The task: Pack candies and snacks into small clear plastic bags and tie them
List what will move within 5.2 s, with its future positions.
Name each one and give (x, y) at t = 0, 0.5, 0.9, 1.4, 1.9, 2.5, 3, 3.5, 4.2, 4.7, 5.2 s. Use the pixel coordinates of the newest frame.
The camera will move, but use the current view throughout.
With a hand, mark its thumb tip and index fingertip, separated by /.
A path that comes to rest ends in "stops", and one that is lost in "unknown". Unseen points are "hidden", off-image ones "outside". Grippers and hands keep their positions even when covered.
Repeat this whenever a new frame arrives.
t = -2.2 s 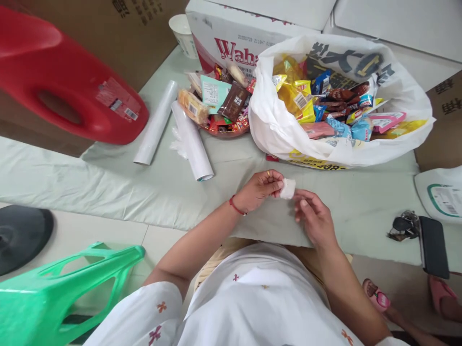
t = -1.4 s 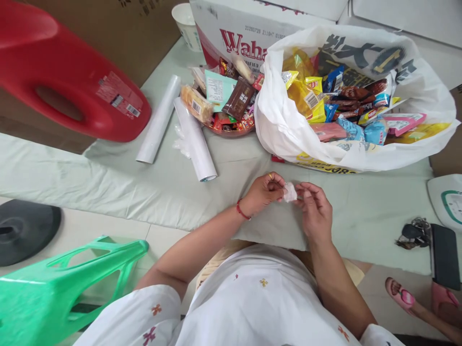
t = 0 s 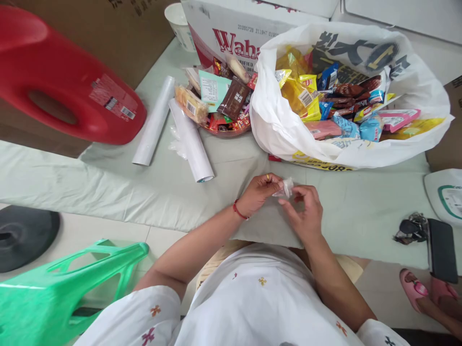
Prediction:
clear plastic wrap: (285, 187) (291, 188) (288, 187) (294, 186) (290, 184) (290, 192) (288, 191) (290, 186) (279, 186) (293, 191) (300, 200)
left hand: (286, 184)/(280, 189) (279, 175)/(272, 182) (280, 176)/(274, 181) (277, 173)/(270, 178) (274, 171)/(270, 176) (276, 173)/(271, 181) (279, 179)/(279, 184) (291, 199)/(290, 192) (273, 171)/(268, 177) (279, 186)/(280, 186) (294, 191)/(285, 197)
right hand: (287, 199)/(292, 195) (313, 194)/(312, 197) (304, 194)/(305, 195) (319, 195)/(327, 192) (321, 192)/(321, 196) (334, 198)/(334, 199) (306, 189)/(303, 189) (313, 173)/(311, 181) (291, 187)/(290, 189) (298, 180)/(294, 184) (289, 185)/(290, 189)

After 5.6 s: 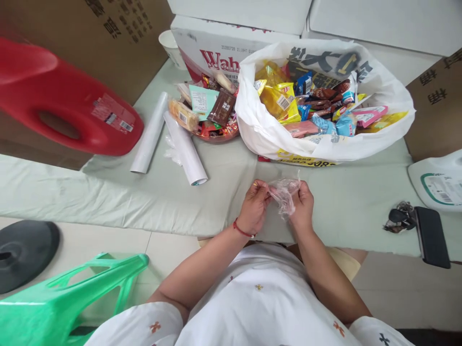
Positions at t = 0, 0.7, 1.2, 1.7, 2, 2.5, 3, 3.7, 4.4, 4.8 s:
clear plastic wrap: (284, 195) (280, 200) (284, 212) (287, 220) (280, 214) (292, 224) (275, 213) (281, 214) (269, 218) (269, 214)
left hand: (271, 182)/(266, 191) (242, 180)/(241, 190) (256, 185)/(252, 196) (268, 199)/(263, 204) (253, 191)/(248, 196) (276, 205)/(272, 210) (247, 197)/(245, 202) (255, 196)/(257, 201) (246, 198)/(249, 201) (242, 197)/(245, 198)
right hand: (289, 185)/(288, 188) (314, 189)/(312, 194) (316, 214)/(313, 217) (302, 215)/(291, 194) (310, 209)/(310, 210) (294, 207)/(282, 191) (285, 181)/(290, 184) (287, 187)/(280, 184) (258, 183)/(261, 187) (253, 187)/(256, 183)

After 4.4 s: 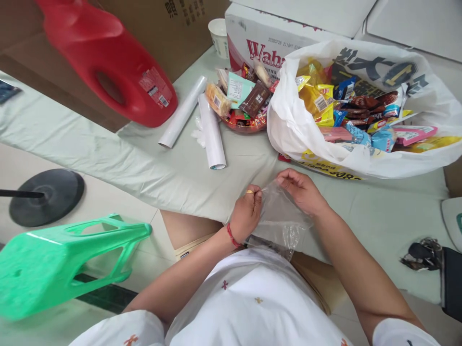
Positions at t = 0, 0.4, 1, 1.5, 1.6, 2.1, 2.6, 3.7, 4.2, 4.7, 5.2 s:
clear plastic wrap: (279, 217) (280, 213) (277, 202) (277, 200) (281, 200) (282, 199) (280, 201) (274, 202) (277, 200) (280, 199) (276, 199)
pink snack packet: (336, 135) (336, 135) (336, 135) (336, 135) (336, 135) (336, 135) (336, 135) (275, 198) stops
left hand: (260, 192)/(261, 196) (256, 190)/(258, 193) (263, 196)/(270, 190) (273, 206)/(271, 183) (271, 207)/(271, 183) (264, 208)/(266, 184) (261, 207)/(264, 182) (253, 198)/(261, 177) (260, 206)/(266, 186) stops
right hand: (276, 179)/(277, 185) (270, 183)/(273, 180) (276, 166)/(274, 168) (298, 196)/(300, 186) (308, 196)/(310, 195) (288, 255)/(275, 238) (401, 162)/(388, 152) (290, 193)/(292, 186) (290, 203)/(289, 189) (313, 140)/(323, 139) (324, 194)/(308, 183)

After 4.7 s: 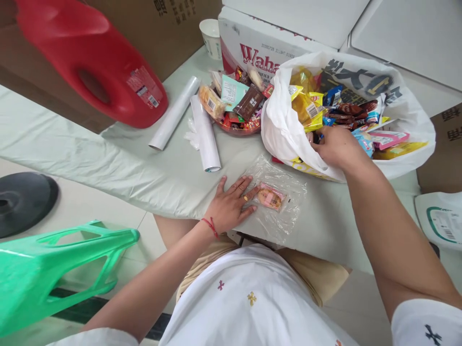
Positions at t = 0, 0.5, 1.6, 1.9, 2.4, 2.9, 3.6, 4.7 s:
clear plastic wrap: (274, 200) (271, 200) (270, 200) (270, 199) (272, 198) (274, 197) (277, 197) (279, 190)
red-brown snack packet: hidden (318, 192) (270, 195) (269, 195) (272, 197) (272, 199) (276, 200) (278, 197)
left hand: (255, 207)/(261, 186) (256, 207)/(260, 187) (245, 230)/(251, 210) (244, 220)/(250, 218) (262, 200)/(269, 202) (275, 210)/(279, 198) (266, 208)/(272, 208) (278, 191)/(280, 188)
right hand: (305, 143)/(314, 142) (317, 194)/(302, 185) (275, 206)/(263, 195) (274, 207)/(263, 197) (277, 204)/(266, 193) (277, 203)/(276, 183) (276, 205)/(274, 188) (293, 196)/(293, 197)

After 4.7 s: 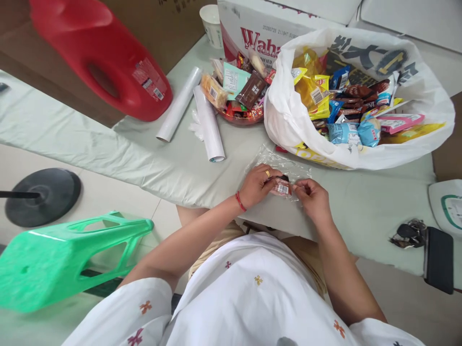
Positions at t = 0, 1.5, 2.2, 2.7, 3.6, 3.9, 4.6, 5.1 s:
clear plastic wrap: (282, 179) (270, 176) (278, 179) (279, 185) (267, 183) (266, 180) (274, 184) (282, 191)
red-brown snack packet: (281, 185) (271, 180) (277, 181) (279, 187) (268, 184) (268, 182) (276, 185) (278, 189)
left hand: (280, 179)/(283, 177) (247, 166)/(245, 169) (273, 189)/(278, 187) (278, 195)/(283, 186) (254, 173)/(252, 172) (271, 176)/(262, 159) (277, 186)/(286, 184) (280, 197)/(285, 186)
right hand: (296, 185)/(296, 186) (279, 189)/(270, 175) (286, 165)/(285, 160) (276, 154)/(276, 160) (267, 192)/(257, 183) (269, 193)/(258, 185) (270, 207)/(261, 200) (295, 203)/(302, 182)

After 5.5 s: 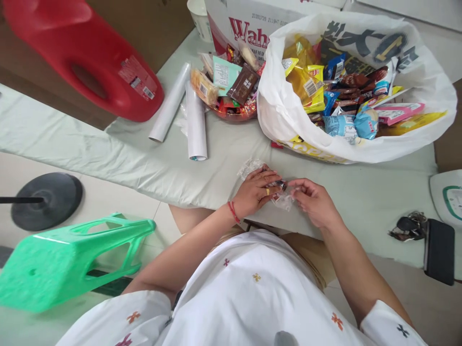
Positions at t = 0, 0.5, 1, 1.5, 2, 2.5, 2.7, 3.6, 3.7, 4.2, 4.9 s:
clear plastic wrap: (277, 188) (267, 187) (271, 188) (267, 187) (259, 177) (265, 183) (270, 189) (270, 184) (268, 182) (274, 199) (383, 209)
pink snack packet: hidden hidden hidden hidden hidden hidden hidden hidden hidden (275, 201) (384, 210)
red-brown snack packet: (276, 187) (269, 188) (272, 188) (268, 190) (261, 179) (265, 184) (271, 191) (268, 183) (266, 180) hidden hidden
left hand: (277, 196)/(283, 191) (273, 193)/(280, 183) (284, 204)/(281, 183) (270, 185)/(274, 185) (242, 169)/(239, 165) (260, 183)/(268, 179) (268, 202)/(275, 178) (268, 194)/(271, 178) (267, 192)/(269, 176) (266, 189)/(269, 181) (263, 196)/(266, 196)
right hand: (288, 190)/(286, 185) (268, 193)/(267, 172) (286, 175)/(281, 160) (279, 199)/(271, 184) (266, 200)/(261, 179) (265, 200)/(262, 178) (272, 202)/(277, 173) (282, 185)/(278, 161) (285, 186)/(284, 159) (280, 202)/(280, 190) (398, 192)/(412, 194)

